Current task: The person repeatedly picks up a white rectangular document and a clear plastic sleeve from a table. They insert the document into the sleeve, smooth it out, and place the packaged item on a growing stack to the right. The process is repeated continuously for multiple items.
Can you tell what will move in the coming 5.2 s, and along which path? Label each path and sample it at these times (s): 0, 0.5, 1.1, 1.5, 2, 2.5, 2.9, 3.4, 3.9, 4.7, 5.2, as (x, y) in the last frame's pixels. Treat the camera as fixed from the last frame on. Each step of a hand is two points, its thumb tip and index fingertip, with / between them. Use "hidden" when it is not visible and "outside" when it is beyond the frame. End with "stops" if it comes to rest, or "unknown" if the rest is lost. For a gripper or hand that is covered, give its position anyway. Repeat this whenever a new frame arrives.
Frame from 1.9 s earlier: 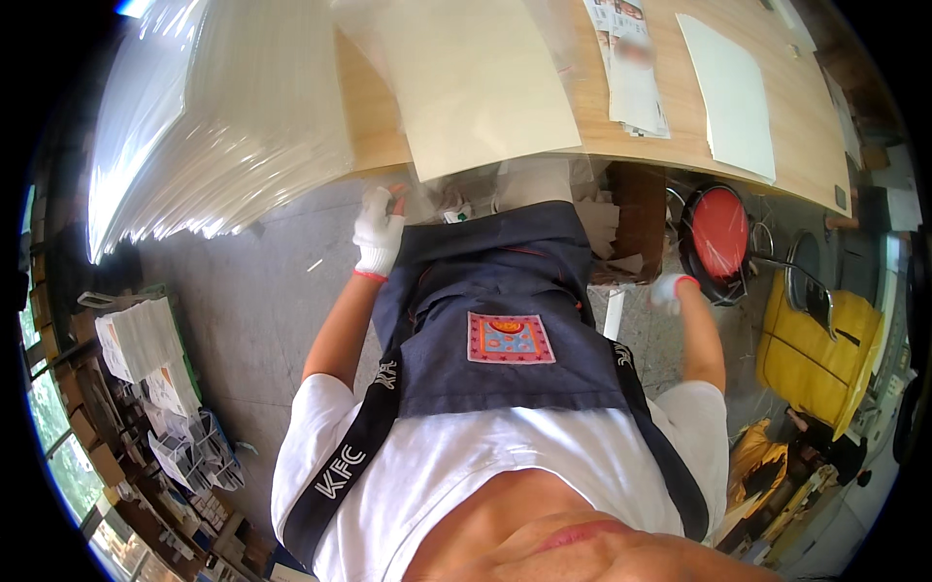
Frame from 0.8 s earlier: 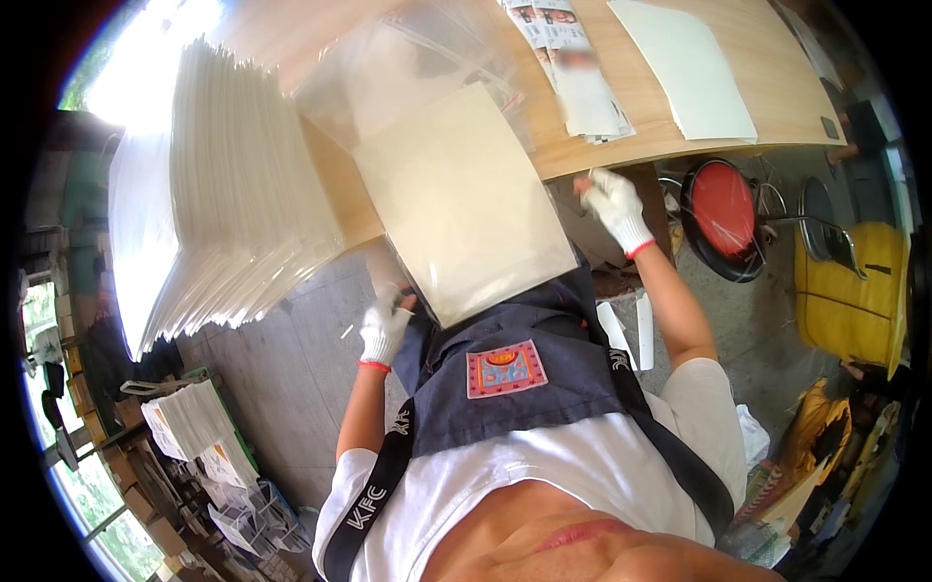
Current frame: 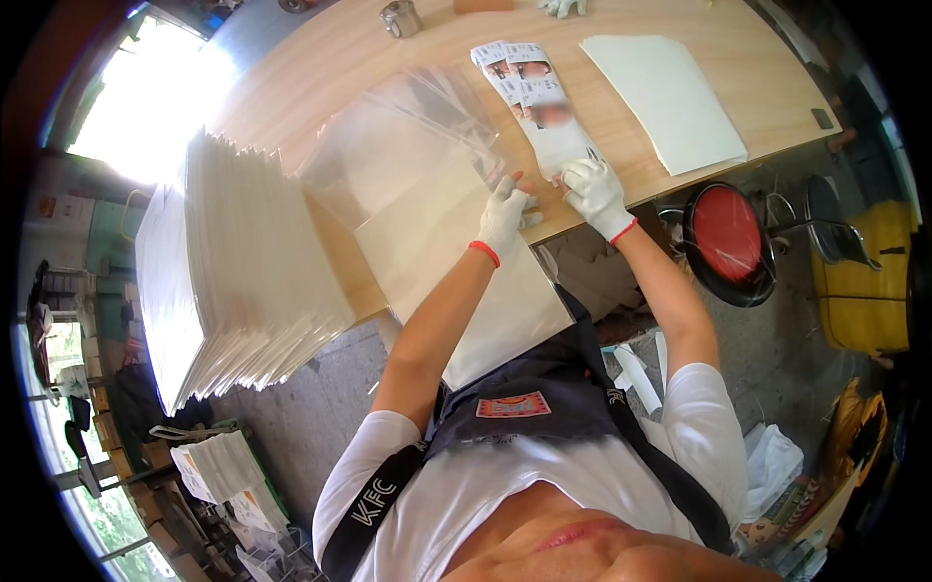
cream sheet in clear sleeve: (459, 269) (459, 269) (459, 269) (459, 269) (459, 269) (459, 269) (459, 269) (422, 276) (164, 298) (171, 307) (171, 307)
label backing strip: (550, 116) (542, 141) (534, 139) (524, 149) (498, 149) stops
portrait sticker label: (553, 124) (555, 149) (544, 136) (559, 93) (428, 183) (442, 201) (439, 200) hidden hidden hidden hidden
left hand: (526, 185)/(522, 176) (537, 195)/(537, 183) (536, 181)/(535, 175) (519, 196)/(516, 171) (505, 271)/(505, 248) (447, 227)/(426, 204) (444, 286)/(414, 256) (372, 337)/(338, 290) (141, 370)/(125, 356) (369, 373)/(363, 360) (428, 265)/(422, 245)
right hand: (564, 189)/(566, 183) (550, 180)/(549, 162) (543, 162)/(545, 163) (589, 59)/(588, 61) (483, 176)/(468, 166) (491, 202)/(485, 198) (535, 235)/(549, 227) (522, 291)/(514, 286) (195, 263)/(218, 265) (684, 167)/(673, 174) (713, 123)/(709, 123)

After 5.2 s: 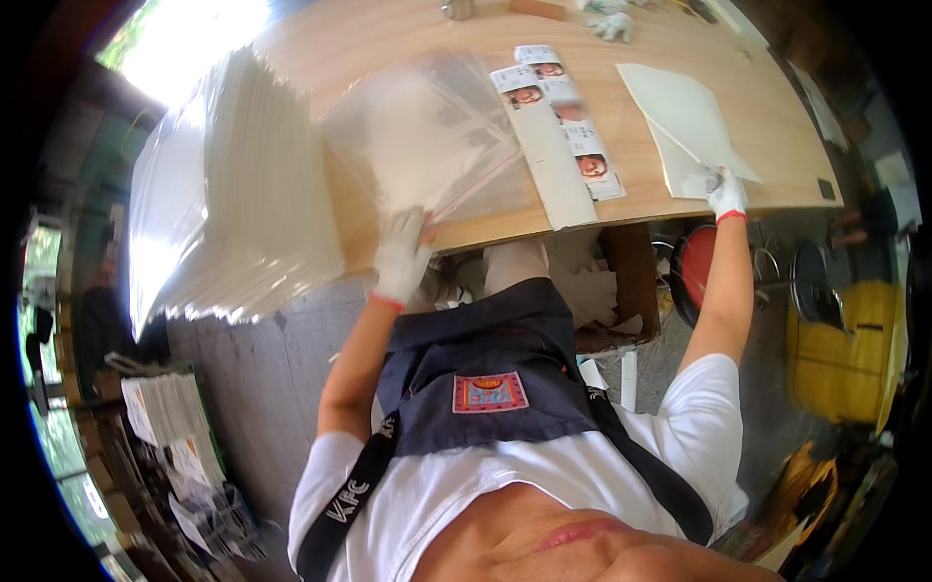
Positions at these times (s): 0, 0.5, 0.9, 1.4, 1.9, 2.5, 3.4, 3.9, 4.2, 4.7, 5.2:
cream paper sheet: (687, 124) (567, 220) (541, 261) (521, 220) (488, 226) (457, 201) (421, 182) (429, 183) (425, 193) (418, 189) (425, 218)
clear plastic sleeve: (425, 138) (425, 138) (407, 145) (387, 135) (404, 135) (436, 166) (420, 183) (427, 184) (423, 194) (417, 189) (425, 218)
left hand: (428, 234)/(426, 214) (417, 212)/(419, 198) (403, 212)/(408, 194) (381, 196)/(391, 176) (415, 198)/(405, 189) (485, 276)/(486, 264) (418, 294)/(427, 291) (412, 292)/(422, 294) (404, 308)/(409, 309) (413, 290)/(409, 289) (377, 292)/(380, 290)
right hand: (719, 165)/(715, 163) (694, 245)/(670, 221) (660, 271)/(637, 253) (623, 273)/(606, 259) (573, 294)/(566, 271) (503, 273)/(491, 276) (431, 262)/(424, 245) (427, 302)/(430, 289) (676, 229)/(673, 230) (514, 254)/(513, 240) (518, 247)/(519, 245)

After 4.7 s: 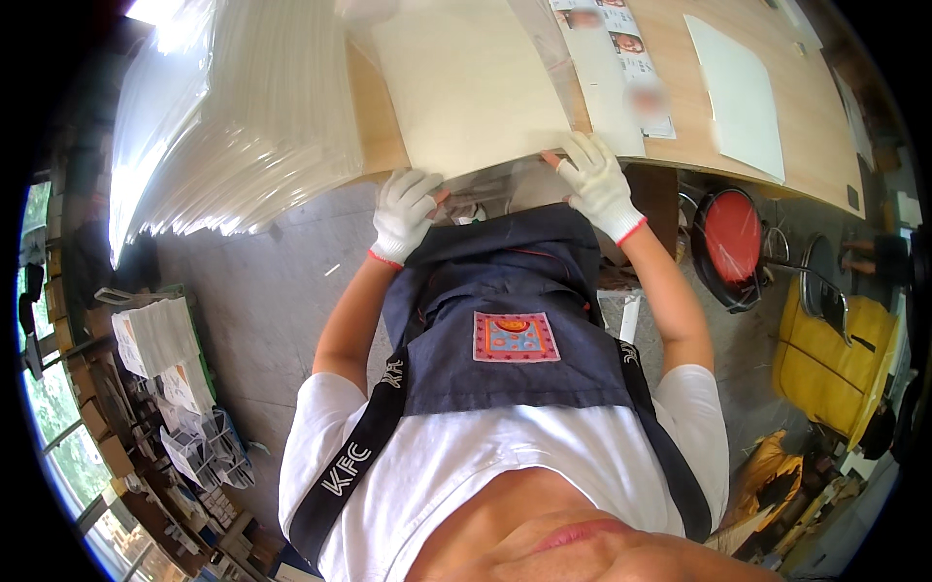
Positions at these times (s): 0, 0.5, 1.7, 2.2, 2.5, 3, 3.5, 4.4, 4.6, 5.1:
cream paper sheet: (469, 84) (465, 120) (489, 158) (489, 158) (489, 158) (489, 158) (489, 158) (489, 158) (487, 167) (239, 63)
clear plastic sleeve: (469, 84) (465, 120) (489, 158) (489, 158) (489, 158) (489, 158) (489, 158) (489, 158) (487, 167) (239, 63)
label backing strip: (603, 70) (603, 70) (672, 177) (719, 242) (693, 228) hidden hidden hidden hidden hidden
portrait sticker label: (580, 15) (580, 15) (642, 117) (655, 171) (741, 225) (572, 76) (499, 89) (500, 86) (492, 90) hidden
left hand: (441, 196)/(437, 194) (397, 196)/(400, 194) (628, 167)/(629, 160) (665, 224)/(667, 208) (631, 208)/(650, 194) (568, 199)/(583, 188) (493, 113)/(489, 87) (446, 192)/(413, 159) (436, 240)/(413, 214) (140, 171)/(100, 126)
right hand: (560, 174)/(564, 158) (558, 169)/(559, 167) (686, 251)/(695, 238) (688, 215)/(683, 210) (777, 228)/(774, 224) (605, 99)/(601, 84) (549, 106)/(539, 97) (571, 132)/(579, 113) (593, 204)/(595, 188) (446, 39)/(443, 59)

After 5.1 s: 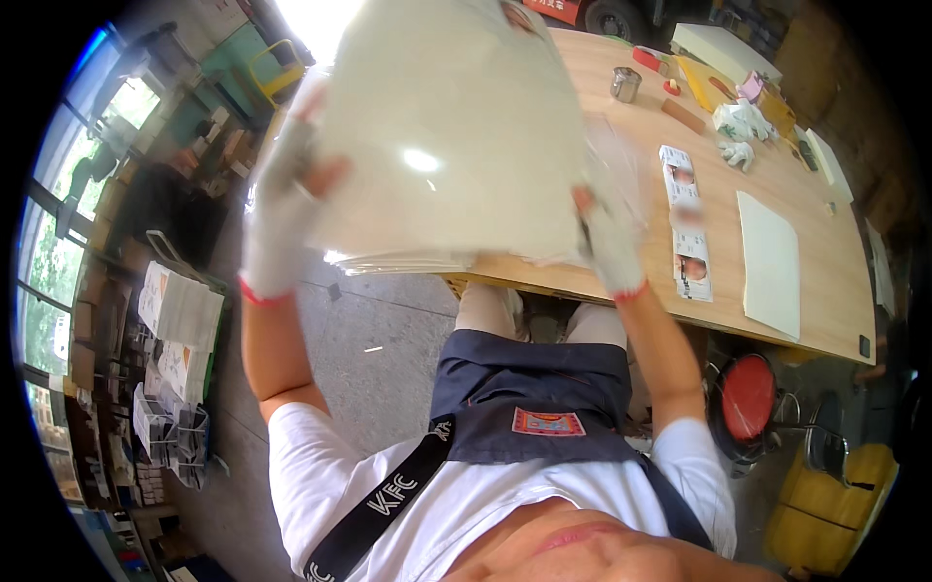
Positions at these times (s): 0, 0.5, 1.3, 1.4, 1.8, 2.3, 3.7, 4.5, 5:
cream paper sheet: (444, 138) (322, 121) stops
clear plastic sleeve: (444, 138) (322, 121) stops
cream paper sheet: (769, 262) (769, 262) (763, 261) (765, 260) (776, 248) (651, 307) (599, 300) (588, 294) (576, 220)
clear plastic sleeve: hidden hidden (568, 188) (568, 188) (568, 188) (565, 184) (565, 205) (574, 232) (572, 224)
portrait sticker label: (510, 17) (404, 33) hidden hidden hidden hidden hidden hidden hidden
left hand: (341, 161)/(322, 96) (273, 151)/(267, 132) (469, 322)/(480, 309) (502, 304)/(510, 290) (538, 245)/(543, 233) (518, 238)/(529, 228) (587, 290)/(578, 274) (582, 332)/(585, 322) (559, 320)/(566, 325)
right hand: (574, 189)/(565, 203) (505, 120)/(496, 142) (766, 314)/(753, 313) (779, 313)/(767, 312) (788, 309)/(789, 302) (718, 362)/(706, 343) (617, 384)/(614, 373) (603, 371)/(595, 362) (584, 304)/(573, 308)

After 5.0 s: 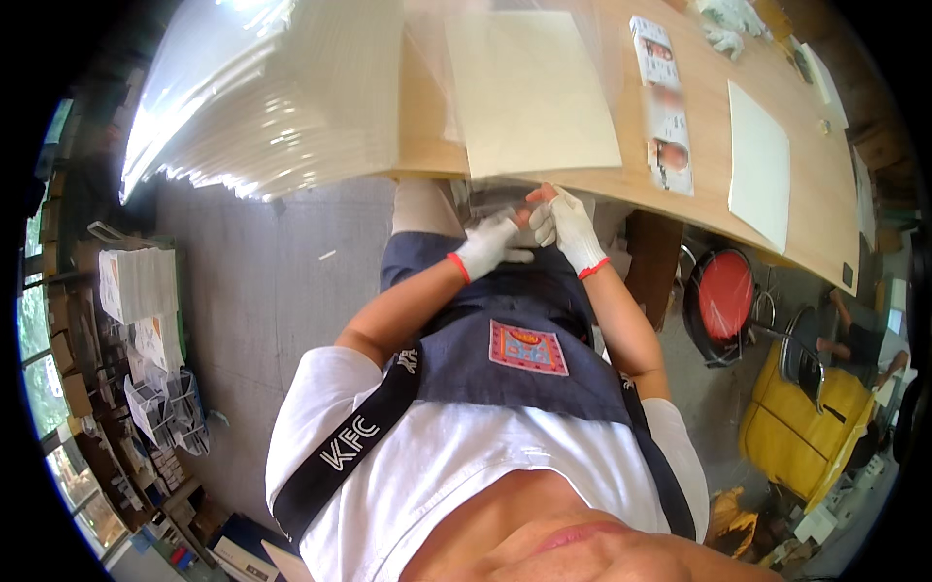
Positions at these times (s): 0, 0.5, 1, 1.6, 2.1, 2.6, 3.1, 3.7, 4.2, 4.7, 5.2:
cream paper sheet: (532, 95) (534, 97) (525, 105) (514, 124) (512, 163) (523, 152) stops
clear plastic sleeve: (527, 99) (534, 97) (525, 105) (515, 124) (513, 163) (523, 152) stops
portrait sticker label: hidden hidden hidden hidden (668, 155) (654, 144) (655, 138) (649, 149) stops
left hand: (516, 210)/(525, 214) (463, 202)/(473, 204) (438, 208)/(440, 197) (439, 197)/(432, 199) (417, 223)/(418, 222) (578, 172)/(580, 164) (605, 161)/(603, 155) (620, 169)/(623, 172) (623, 175)/(626, 178) (624, 176)/(628, 180) (615, 170)/(616, 172)
right hand: (545, 192)/(532, 197) (481, 212)/(486, 202) (661, 309)/(662, 309) (592, 196)/(601, 203) (613, 221)/(612, 223) (643, 171)/(646, 157) (637, 168)/(642, 158) (632, 180)/(634, 172) (635, 172)/(634, 177) (633, 175)/(630, 178) (653, 159)/(647, 161)

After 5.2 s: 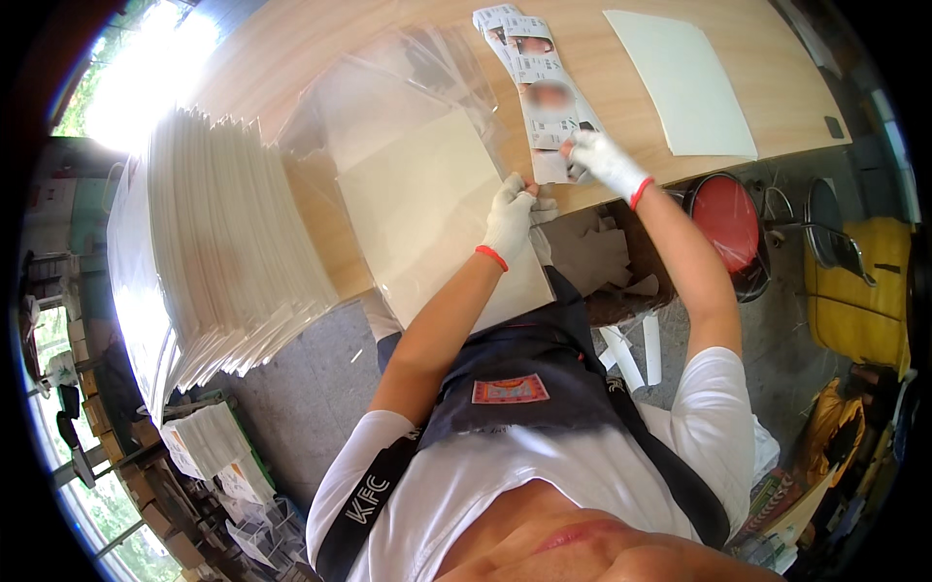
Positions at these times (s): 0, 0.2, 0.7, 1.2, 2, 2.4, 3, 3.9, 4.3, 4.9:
cream paper sheet: (437, 221) (437, 221) (437, 221) (437, 221) (437, 221) (437, 221) (323, 253) (138, 297) stops
clear plastic sleeve: (437, 221) (437, 221) (437, 221) (437, 221) (437, 221) (437, 221) (323, 253) (138, 297) stops
cream paper sheet: (683, 84) (683, 84) (683, 84) (683, 84) (683, 84) (683, 84) (683, 84) (683, 84) (683, 84) (694, 63)
portrait sticker label: (553, 145) (577, 123) (501, 47) (429, 149) (440, 148) (431, 156) (229, 136) hidden hidden hidden
left hand: (534, 187)/(536, 189) (530, 187)/(533, 186) (527, 209)/(531, 196) (461, 227)/(462, 215) (435, 189)/(417, 157) (419, 253)/(380, 224) (272, 394)/(227, 343) (271, 383)/(269, 375) (378, 323)/(379, 320) (404, 215)/(399, 202)
right hand: (567, 151)/(564, 156) (600, 90)/(598, 96) (527, 57)/(535, 54) (480, 146)/(477, 138) (409, 175)/(405, 153) (527, 186)/(530, 171) (471, 271)/(469, 271) (548, 135)/(541, 136) (693, 143)/(681, 144) (732, 127)/(728, 122)

